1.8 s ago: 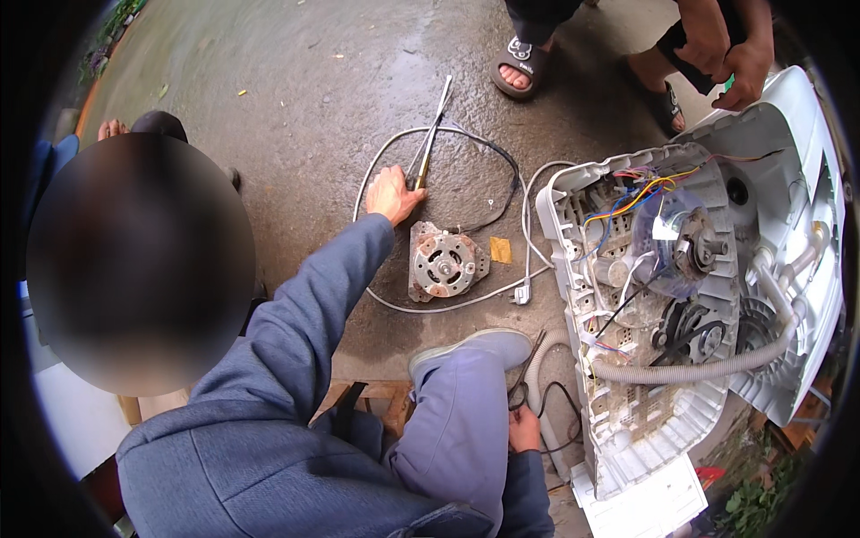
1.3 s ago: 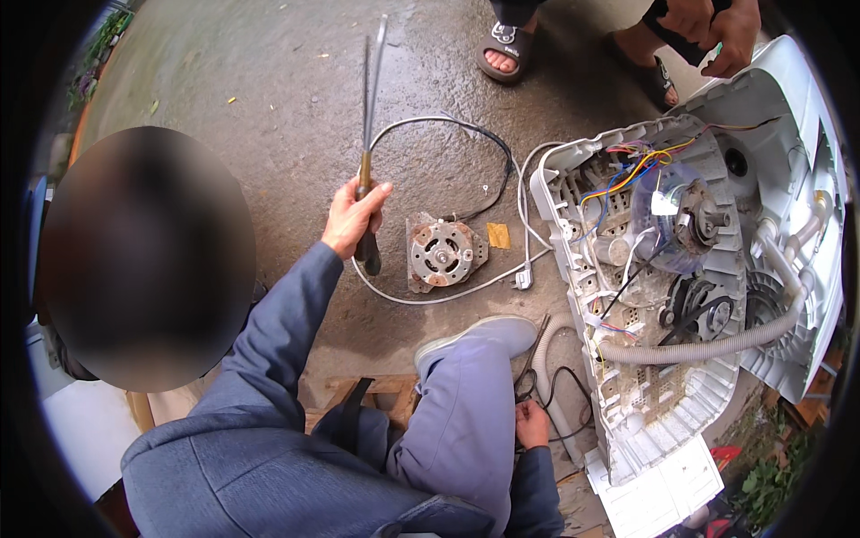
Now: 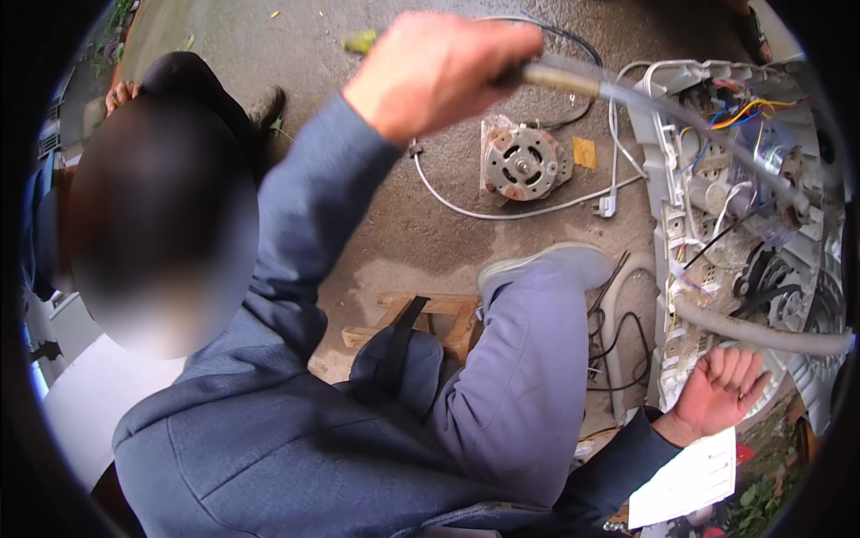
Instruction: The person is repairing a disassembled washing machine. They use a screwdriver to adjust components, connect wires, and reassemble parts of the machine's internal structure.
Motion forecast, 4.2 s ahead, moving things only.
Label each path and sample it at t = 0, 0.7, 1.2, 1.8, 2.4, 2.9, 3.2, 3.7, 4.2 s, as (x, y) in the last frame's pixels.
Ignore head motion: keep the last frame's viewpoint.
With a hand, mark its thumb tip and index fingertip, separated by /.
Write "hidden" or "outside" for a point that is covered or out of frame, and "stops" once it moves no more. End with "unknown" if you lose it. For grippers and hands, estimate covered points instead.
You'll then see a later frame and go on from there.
yellow-green handled screwdriver: (551, 65) (633, 109) (699, 161) (642, 132) (559, 282) (617, 318) (605, 368) (608, 383) (653, 386)
long driver with brass and dark handle: (618, 91) (682, 150) (725, 206) (821, 216) hidden hidden hidden hidden hidden
left hand: (510, 80)/(513, 56) outside (657, 195)/(652, 140) (522, 130)/(468, 156) (516, 279)/(492, 267) (596, 253)/(609, 239) (604, 214)/(612, 191) (599, 201)/(592, 196) (615, 223)/(621, 218)
right hand: (771, 372)/(744, 391) (706, 346)/(688, 372) (776, 226)/(742, 196) (833, 265)/(827, 215) unknown

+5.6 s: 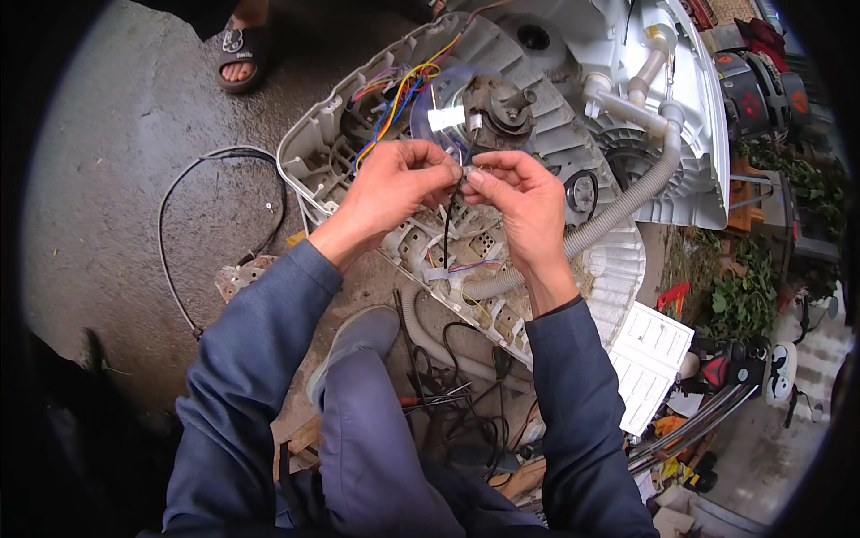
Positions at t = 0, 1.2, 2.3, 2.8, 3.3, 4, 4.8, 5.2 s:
left hand: (456, 169)/(455, 178) (451, 129)/(456, 124) (468, 88)/(463, 85) (474, 87)/(466, 90) (463, 88)/(459, 89) (469, 90)/(466, 86) (471, 83)/(464, 90) (471, 82)/(464, 90)
right hand: (477, 172)/(476, 158) (505, 81)/(501, 74) (519, 144)/(522, 117) (543, 329)/(541, 323) (539, 346)/(537, 345) stops

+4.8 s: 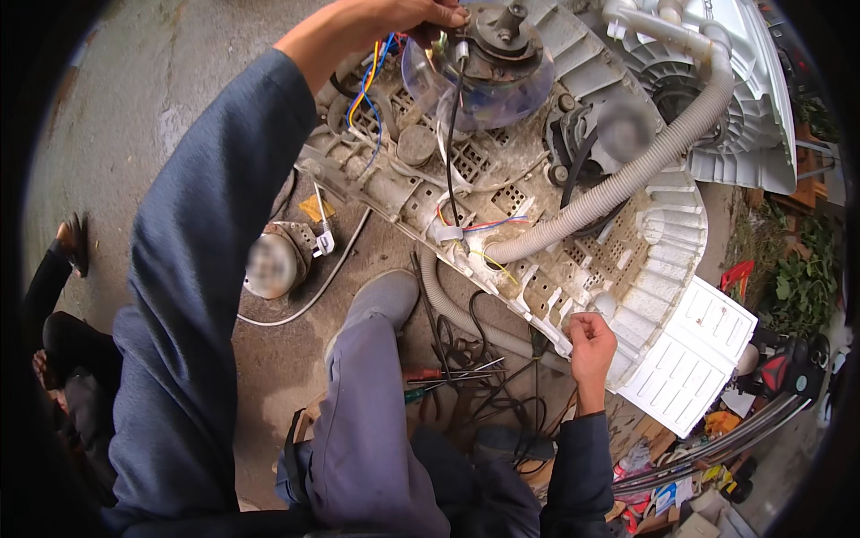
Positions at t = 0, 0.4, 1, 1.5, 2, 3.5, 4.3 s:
left hand: (464, 16)/(458, 25) (462, 15)/(457, 25) (446, 20)/(445, 27) (454, 17)/(446, 22) (462, 16)/(446, 14) (465, 18)/(459, 14) (467, 24)/(464, 17)
right hand: (574, 320)/(572, 320) (574, 321)/(571, 321) (575, 320)/(571, 321) (575, 320)/(572, 320) (573, 319)/(571, 320) (484, 18)/(491, 23) (484, 14)/(497, 19)

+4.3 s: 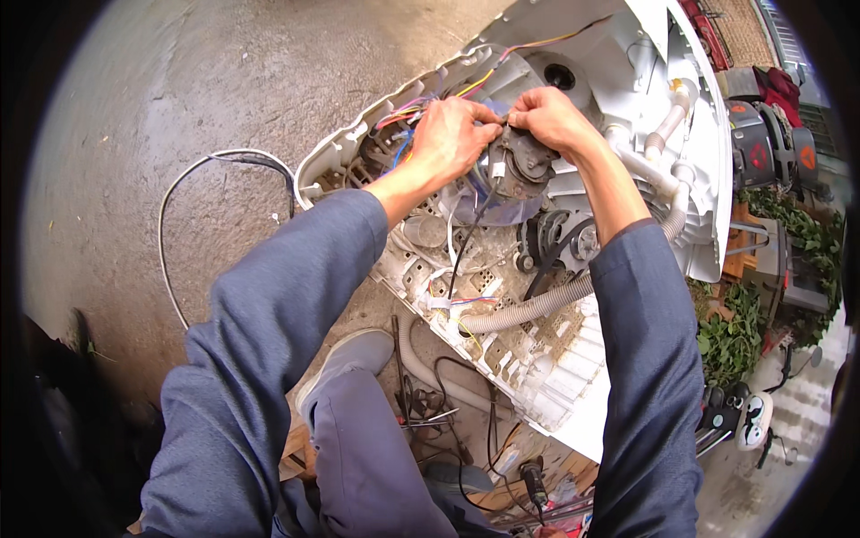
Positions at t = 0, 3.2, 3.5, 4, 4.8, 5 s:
red-handled pliers: hidden (427, 407) (427, 407) (427, 407) (418, 384) (410, 391)
left hand: (495, 129)/(491, 118) (469, 127)/(468, 114) (486, 133)/(480, 120) (492, 128)/(477, 129) (502, 128)/(489, 139) (496, 132)/(493, 144)
right hand: (507, 119)/(514, 124) (379, 438)/(387, 440) (388, 442)/(389, 434) (415, 456)/(419, 447) (427, 409)/(431, 405) (424, 403)/(428, 400)

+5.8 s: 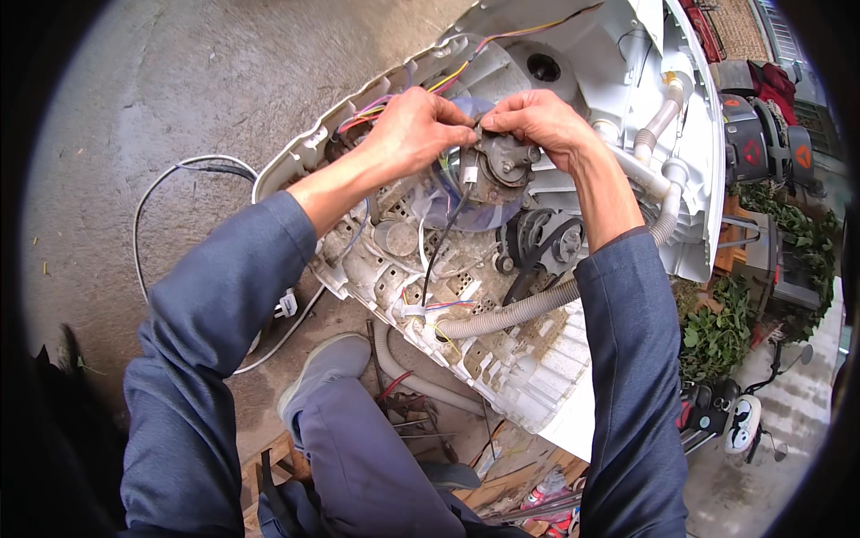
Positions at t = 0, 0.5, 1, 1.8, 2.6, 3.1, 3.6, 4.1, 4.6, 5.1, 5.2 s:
red-handled pliers: (391, 389) (391, 389) (391, 389) (391, 389) (389, 390) (493, 314) (554, 110) (502, 86) stops
left hand: (468, 139)/(462, 125) (465, 139)/(466, 129) (466, 140)/(468, 131) (453, 122)/(454, 110) (371, 232)/(380, 224) (459, 141)/(453, 139) (481, 129)/(454, 137) (480, 128)/(461, 135) (481, 131)/(468, 139) stops
right hand: (485, 123)/(486, 127) (489, 125)/(488, 129) (488, 124)/(489, 129) (531, 107)/(522, 94) (390, 402)/(384, 390) (489, 338)/(500, 311) (548, 133)/(571, 143) (484, 112)/(501, 108) (492, 113)/(505, 107) (490, 122)/(508, 115) (492, 124)/(507, 116)

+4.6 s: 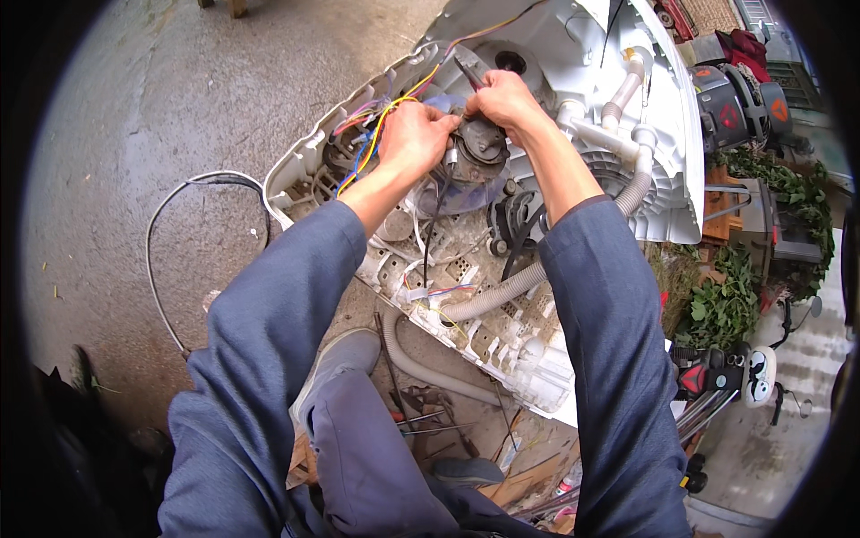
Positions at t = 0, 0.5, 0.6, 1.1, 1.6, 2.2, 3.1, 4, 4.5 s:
red-handled pliers: (473, 78) (472, 80) (472, 82) (464, 87) (464, 86) (452, 93) (455, 83) (478, 71) (472, 75)
left hand: (457, 123)/(447, 132) (453, 124)/(446, 135) (455, 124)/(447, 132) (451, 119)/(436, 121) (457, 119)/(441, 126) (459, 123)/(441, 129) (434, 99)/(436, 114) (453, 113)/(448, 114) (441, 116)/(438, 123)

